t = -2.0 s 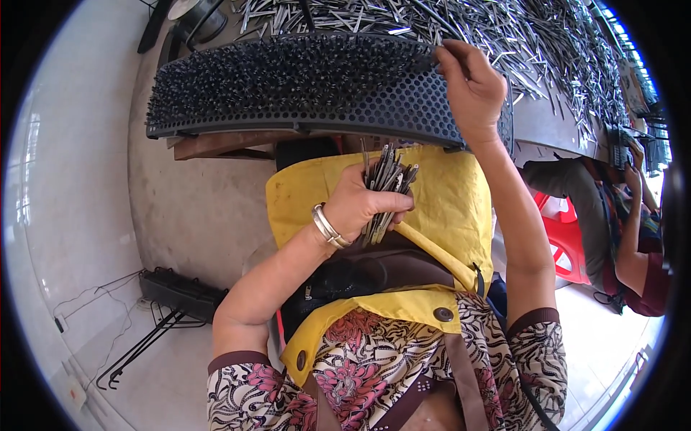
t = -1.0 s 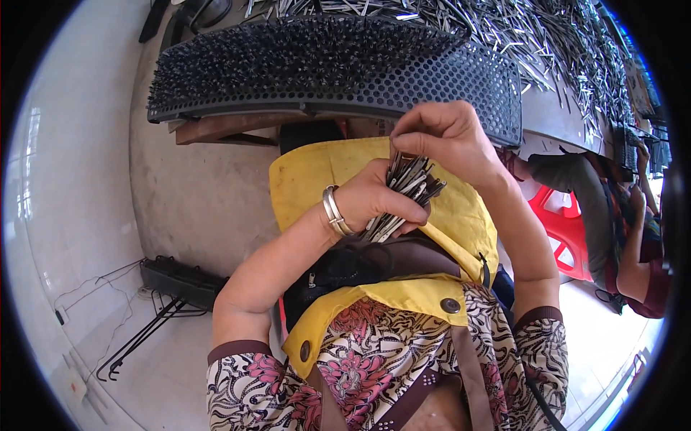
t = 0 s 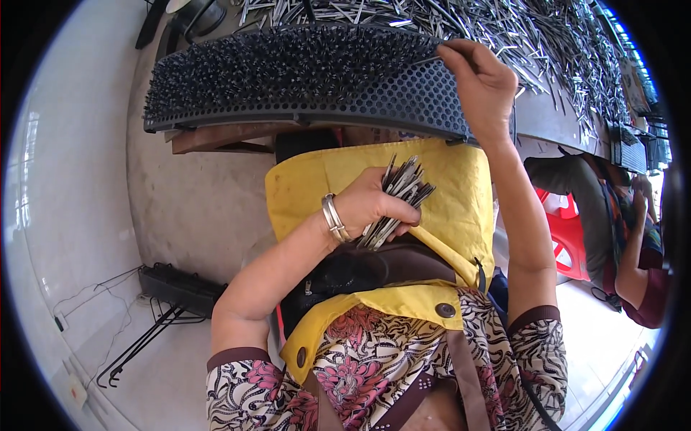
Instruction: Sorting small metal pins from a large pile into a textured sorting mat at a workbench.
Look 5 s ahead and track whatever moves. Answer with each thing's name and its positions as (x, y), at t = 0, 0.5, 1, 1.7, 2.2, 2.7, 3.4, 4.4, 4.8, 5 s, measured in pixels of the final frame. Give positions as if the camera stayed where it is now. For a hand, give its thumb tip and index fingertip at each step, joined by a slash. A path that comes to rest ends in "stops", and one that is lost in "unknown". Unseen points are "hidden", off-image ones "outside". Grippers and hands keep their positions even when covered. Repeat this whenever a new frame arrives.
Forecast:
large bundle of metal pins: (393, 200) (386, 192) (366, 163) (372, 140) (404, 161) (373, 140) (403, 167) (359, 178) (351, 184) (353, 181)
left hand: (417, 217)/(416, 206) (412, 205)/(412, 192) (393, 155)/(391, 140) (416, 147)/(380, 110) (450, 218)/(399, 118) (409, 147)/(390, 130) (440, 225)/(401, 137) (387, 193)/(365, 151) (379, 197)/(364, 159) (379, 198)/(361, 159)
right hand: (445, 53)/(443, 44) (406, 55)/(407, 50) (412, 76)/(421, 50) (408, 130)/(385, 113) (407, 135)/(385, 122) (391, 146)/(370, 139) (397, 152)/(380, 138) (390, 177)/(382, 171) (399, 172)/(395, 167) (397, 176)/(394, 168)

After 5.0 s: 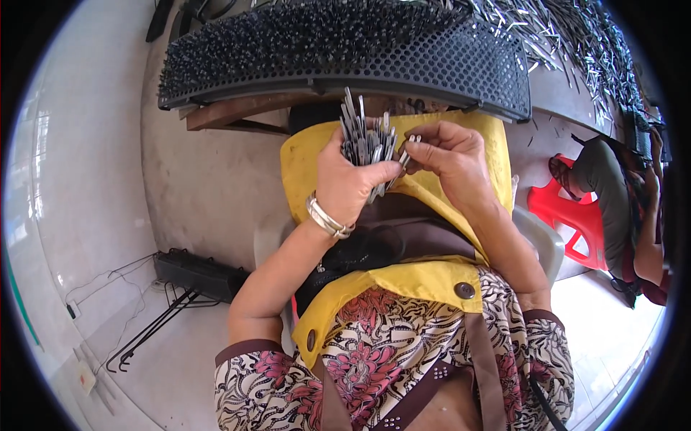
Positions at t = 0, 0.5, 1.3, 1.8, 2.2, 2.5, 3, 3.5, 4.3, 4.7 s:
small bunch of metal pins: (407, 153) (454, 47) (433, 30) hidden hidden hidden hidden hidden hidden hidden
small bunch of metal pins: hidden hidden hidden hidden (394, 142) (404, 151) (451, 55) (436, 33) hidden hidden
left hand: (396, 165)/(376, 126) (394, 163)/(385, 147) (391, 162)/(388, 157) (390, 159)/(385, 150) (392, 157)/(382, 138) (390, 156)/(377, 138) (387, 159)/(377, 145) (386, 159)/(377, 149) (387, 158)/(377, 145) (399, 164)/(391, 145)
right hand: (413, 143)/(410, 136) (471, 39)/(468, 33) (442, 27)/(438, 17) (441, 29)/(443, 23) (394, 142)/(392, 134) (405, 142)/(402, 135) (472, 46)/(463, 39) (444, 28)/(441, 20) (433, 72)/(432, 61) (398, 153)/(394, 145)

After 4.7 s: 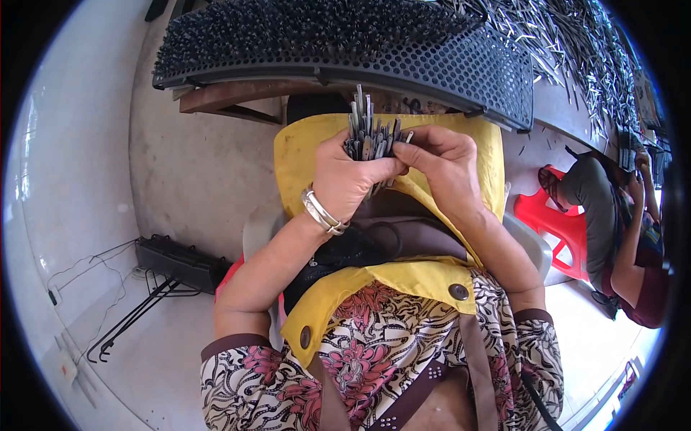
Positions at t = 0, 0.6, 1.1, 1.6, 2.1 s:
small bunch of metal pins: (403, 147) (420, 142) (412, 148) (457, 66) (449, 38)
left hand: (400, 161)/(393, 141) (396, 159)/(388, 141) (401, 162)/(395, 143) (387, 152)/(376, 140) (387, 153)/(378, 142)
right hand: (399, 150)/(396, 141) (432, 126)/(429, 125) (420, 132)/(419, 125) (475, 59)/(475, 54) (460, 31)/(463, 25)

